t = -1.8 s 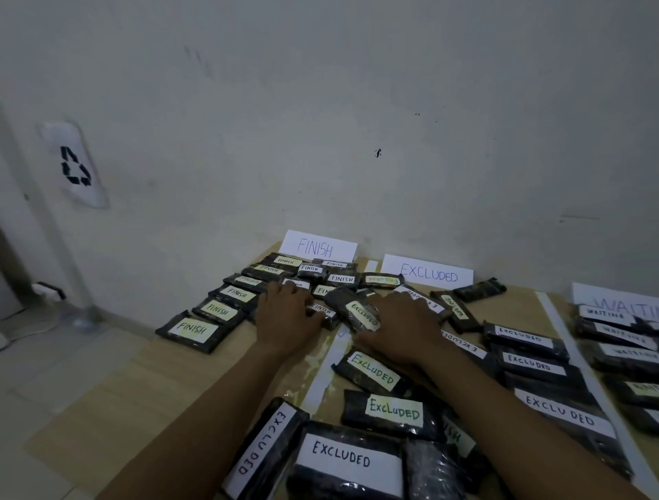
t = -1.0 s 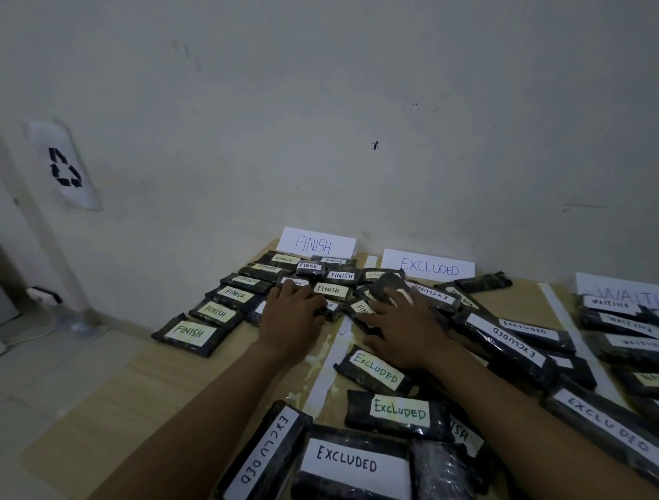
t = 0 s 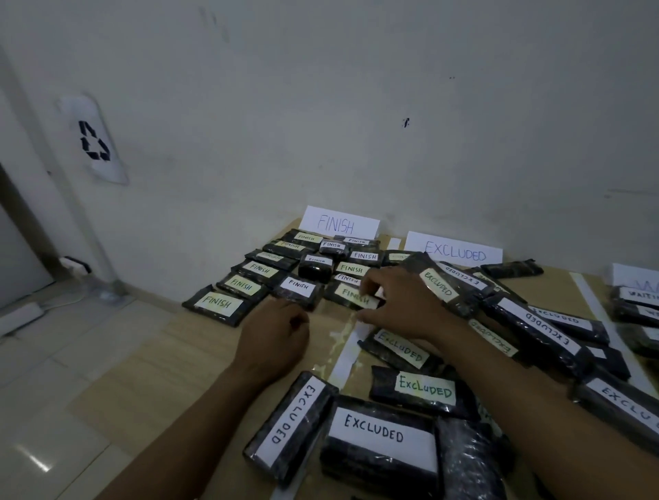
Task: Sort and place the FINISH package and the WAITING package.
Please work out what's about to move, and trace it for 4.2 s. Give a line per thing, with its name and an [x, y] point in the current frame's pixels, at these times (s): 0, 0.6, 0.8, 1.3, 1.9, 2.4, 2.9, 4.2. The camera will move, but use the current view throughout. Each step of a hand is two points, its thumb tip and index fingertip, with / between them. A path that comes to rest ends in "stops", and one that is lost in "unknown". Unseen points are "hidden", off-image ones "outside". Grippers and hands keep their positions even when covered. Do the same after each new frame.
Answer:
small black FINISH package with yellow label: [353, 296] [342, 305] [333, 312] [281, 327] [288, 324] [282, 322] stops
flat black FINISH package with pale label: [512, 269] [512, 269] [512, 269] [512, 269] [512, 269] [501, 269] [520, 257] [271, 334]
left hand: [303, 322]/[306, 327] [303, 318]/[299, 292] [289, 299]/[285, 276] [265, 305]/[267, 301] [283, 309]/[281, 303] [437, 318]/[432, 309] [431, 324]/[428, 317] [220, 326]/[230, 330]
right hand: [354, 313]/[363, 295] [348, 319]/[353, 301] [341, 326]/[348, 306] [278, 346]/[295, 324] [332, 320]/[337, 312] [513, 272]/[504, 266] [537, 264]/[528, 263] [272, 338]/[275, 322]

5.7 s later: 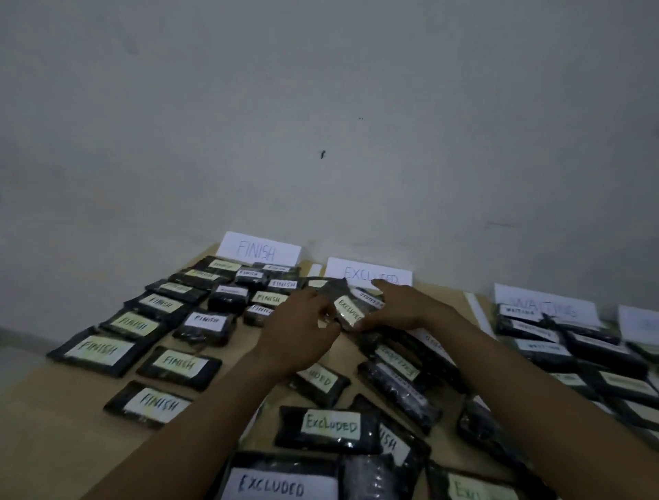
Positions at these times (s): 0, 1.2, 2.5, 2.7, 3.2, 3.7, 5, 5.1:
long black EXCLUDED package with yellow label: [348, 309] [347, 349] stops
thick black EXCLUDED package with white label: [369, 300] [358, 325] stops
small black EXCLUDED package with yellow label: [318, 283] [337, 284] [316, 292] [316, 292] [331, 290] stops
black WAITING package with yellow label: [400, 310] [400, 310] [400, 310] [400, 310] [400, 310] [400, 310] [400, 290] [392, 298]
white paper EXCLUDED sign: [369, 274] [369, 274] [385, 279] stops
left hand: [338, 319]/[334, 313] [344, 322]/[343, 298] stops
right hand: [355, 323]/[372, 277] [340, 299]/[354, 292] [362, 281]/[359, 285] [359, 284]/[353, 283] [337, 299]/[340, 282] [366, 288]/[376, 268] [405, 286]/[411, 272] [398, 295]/[407, 288]

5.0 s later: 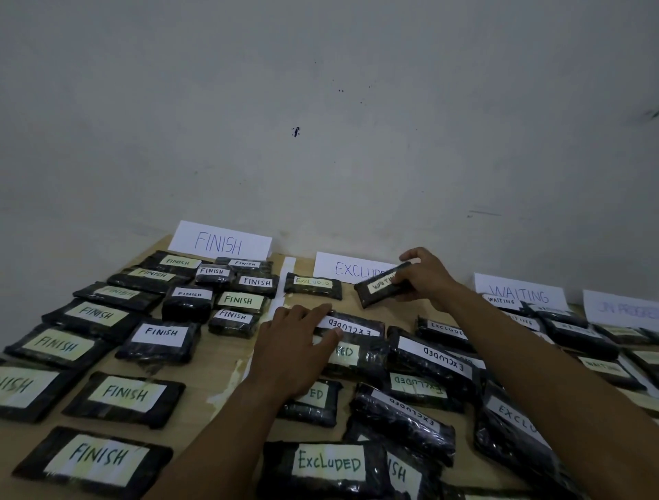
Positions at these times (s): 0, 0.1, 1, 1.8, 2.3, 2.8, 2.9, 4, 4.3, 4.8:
black WAITING package with yellow label: [386, 283] [378, 293] [510, 302] outside outside outside outside hidden hidden hidden
slim black EXCLUDED package with white label: [446, 331] [446, 331] [446, 331] [446, 331] [446, 331] [446, 331] [446, 331] [406, 298] [382, 291] [379, 288]
left hand: [337, 326]/[331, 297] [337, 325]/[331, 298] [428, 334]/[418, 333] outside outside [645, 479]/[638, 477] [621, 434]/[615, 430] [366, 335]/[362, 331] stops
right hand: [394, 279]/[399, 264] [386, 290]/[396, 282] [504, 291]/[510, 271] outside outside outside outside [413, 303]/[404, 286] [388, 293]/[381, 277] [402, 299]/[396, 283]

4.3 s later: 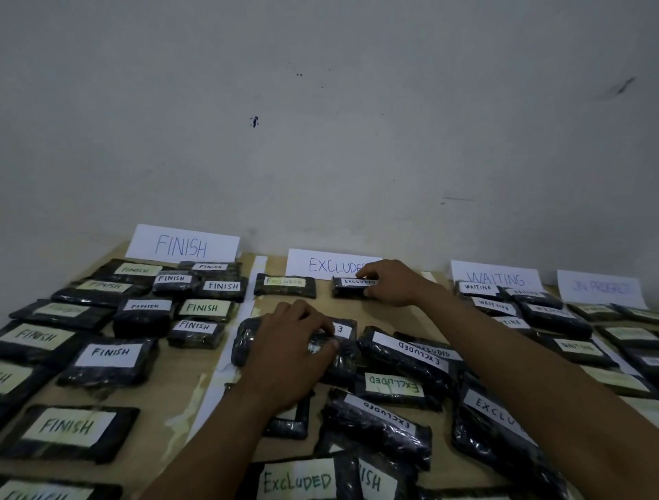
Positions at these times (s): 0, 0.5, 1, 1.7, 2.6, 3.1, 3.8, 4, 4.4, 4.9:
flat black EXCLUDED package with white label: [438, 354] [438, 354] [423, 337] [409, 295] stops
long black EXCLUDED package with white label: [409, 358] [409, 358] [409, 358] [409, 358] [405, 358] [433, 336] [416, 320] [411, 313] stops
black EXCLUDED package with green-lettered yellow label: [394, 388] [394, 388] [394, 388] [394, 388] [394, 388] [394, 388] [394, 388] [394, 388] [394, 388] [443, 339]
right hand: [364, 288]/[356, 271] [378, 294]/[371, 277] [434, 344]/[420, 322] [421, 298]/[411, 289] [407, 369]/[389, 324] [429, 305]/[458, 325] [418, 322]/[416, 306] [412, 310]/[414, 298] [403, 341]/[388, 307] [432, 364]/[439, 317]

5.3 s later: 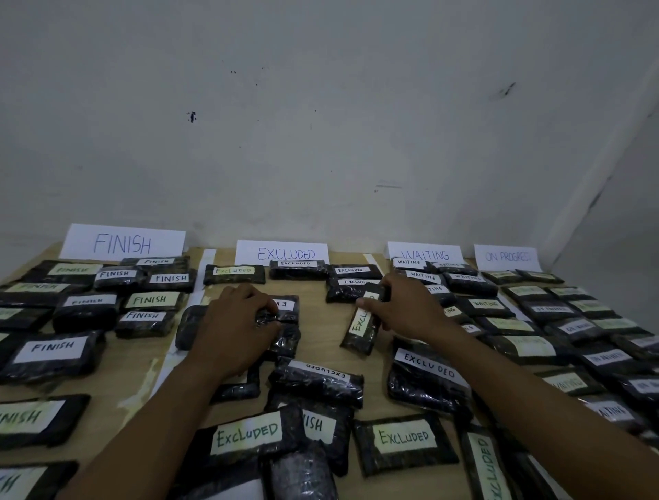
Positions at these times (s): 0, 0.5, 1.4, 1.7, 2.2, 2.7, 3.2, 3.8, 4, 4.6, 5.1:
long black EXCLUDED package with yellow label: [282, 340] [282, 340] [282, 340] [282, 340] [282, 340] [282, 340] [274, 345] [303, 349] [327, 351] [324, 348] [330, 351]
thick black EXCLUDED package with white label: [283, 306] [283, 306] [283, 306] [297, 304] [308, 300] [311, 288] stops
black EXCLUDED package with green-lettered yellow label: [364, 319] [370, 324] [391, 317] stops
small black EXCLUDED package with yellow label: [189, 327] [189, 327] [189, 327] [189, 327] [189, 327] [189, 327] [189, 327] [189, 327] [189, 327] [225, 320] [294, 324]
left hand: [280, 320]/[280, 312] [280, 317]/[280, 310] [288, 298]/[268, 285] [317, 306]/[291, 291] [289, 303]/[296, 291] [292, 285]/[297, 276] [241, 356]/[256, 324] [221, 350]/[232, 326] [244, 364]/[259, 341] [218, 320]/[233, 307] [303, 307]/[299, 302]
right hand: [356, 298]/[377, 298] [366, 336]/[357, 310] [332, 346]/[329, 330] [341, 332]/[335, 322] [363, 318]/[359, 312] [362, 329]/[354, 315] [349, 332]/[332, 327] [352, 332]/[336, 329] [356, 333]/[346, 335] [340, 338]/[327, 329] [346, 345]/[341, 343]

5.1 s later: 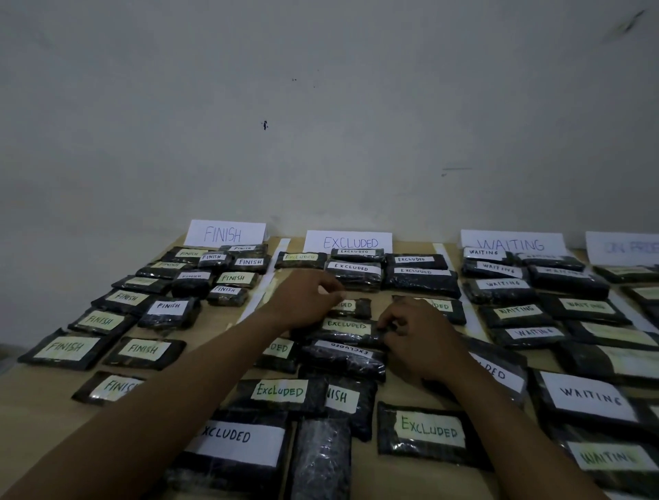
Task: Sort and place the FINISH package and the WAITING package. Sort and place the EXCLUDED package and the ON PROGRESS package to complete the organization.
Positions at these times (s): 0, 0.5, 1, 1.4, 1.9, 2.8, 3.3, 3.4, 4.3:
shiny black EXCLUDED package with narrow white label: [343, 358] [343, 358] [343, 358] [343, 358] [343, 358] [344, 360] [362, 360] stops
small black EXCLUDED package with yellow label: [345, 307] [361, 307] [355, 305] stops
flat black EXCLUDED package with green lettering: [280, 393] [280, 393] [285, 392] [282, 297] [292, 276] stops
wide black FINISH package with pale label: [341, 399] [341, 399] [341, 399] [341, 399] [341, 399] [341, 399] [336, 401] [337, 401] outside
left hand: [345, 291]/[344, 286] [347, 306]/[350, 306] [281, 405]/[308, 375] [281, 294]/[301, 279] [288, 281]/[299, 263] [328, 365]/[344, 336] [333, 420]/[353, 366] [332, 424]/[353, 363] outside/[21, 381]
right hand: [383, 331]/[376, 328] [386, 331]/[376, 330] [386, 330]/[377, 329] [387, 328]/[377, 327] [384, 327]/[377, 325] [389, 327]/[380, 326] [392, 325]/[382, 325] [393, 324]/[382, 324] [273, 360]/[270, 353]

